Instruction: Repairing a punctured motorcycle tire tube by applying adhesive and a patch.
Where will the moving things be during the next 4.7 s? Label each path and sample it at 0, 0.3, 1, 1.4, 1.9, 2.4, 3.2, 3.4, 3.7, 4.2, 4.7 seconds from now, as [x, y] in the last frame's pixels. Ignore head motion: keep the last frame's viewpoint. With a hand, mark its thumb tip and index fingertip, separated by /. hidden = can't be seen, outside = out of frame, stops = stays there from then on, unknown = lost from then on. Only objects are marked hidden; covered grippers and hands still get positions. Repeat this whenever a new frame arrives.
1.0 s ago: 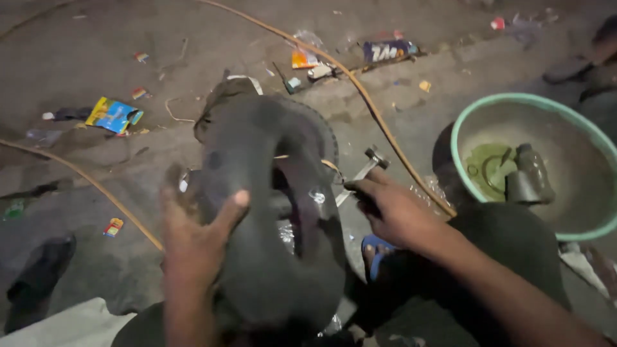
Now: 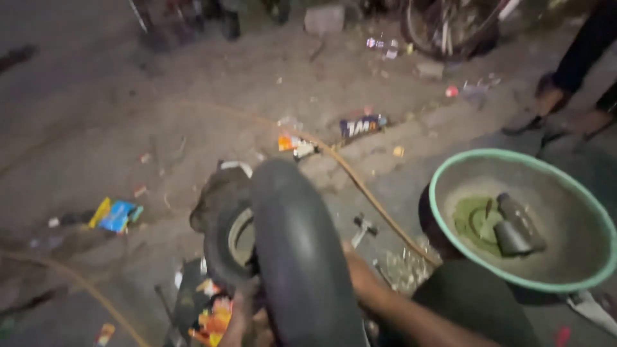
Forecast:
black inflated inner tube: [301, 265] [278, 258] [242, 310] [251, 305] [253, 303] stops
left hand: [280, 334]/[263, 288] [272, 305]/[266, 271] [237, 280]/[199, 249] [240, 281]/[205, 249] [245, 286]/[209, 251] [244, 284]/[211, 248] [244, 285]/[213, 247] [243, 283]/[213, 246] [245, 282]/[213, 245] [245, 282]/[213, 247] [244, 282]/[208, 246]
right hand: [317, 256]/[311, 247] [313, 270]/[309, 260] [305, 294]/[303, 279] [294, 291]/[294, 284] [291, 299]/[288, 288] [288, 294]/[292, 292] [295, 298]/[296, 266] [291, 286]/[294, 284] [286, 290]/[286, 279] [290, 284]/[298, 286] [287, 293]/[291, 275]

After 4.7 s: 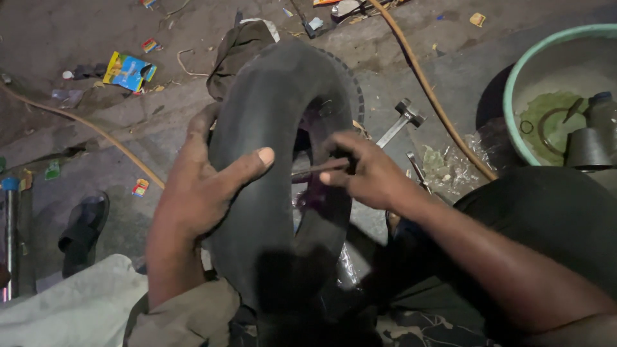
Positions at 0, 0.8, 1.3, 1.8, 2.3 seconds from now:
left hand: [267, 156]/[222, 106] [271, 159]/[232, 110] stops
right hand: [317, 174]/[322, 154] [320, 166]/[328, 167] [321, 179]/[328, 145] [320, 188]/[318, 161] [317, 186]/[317, 165]

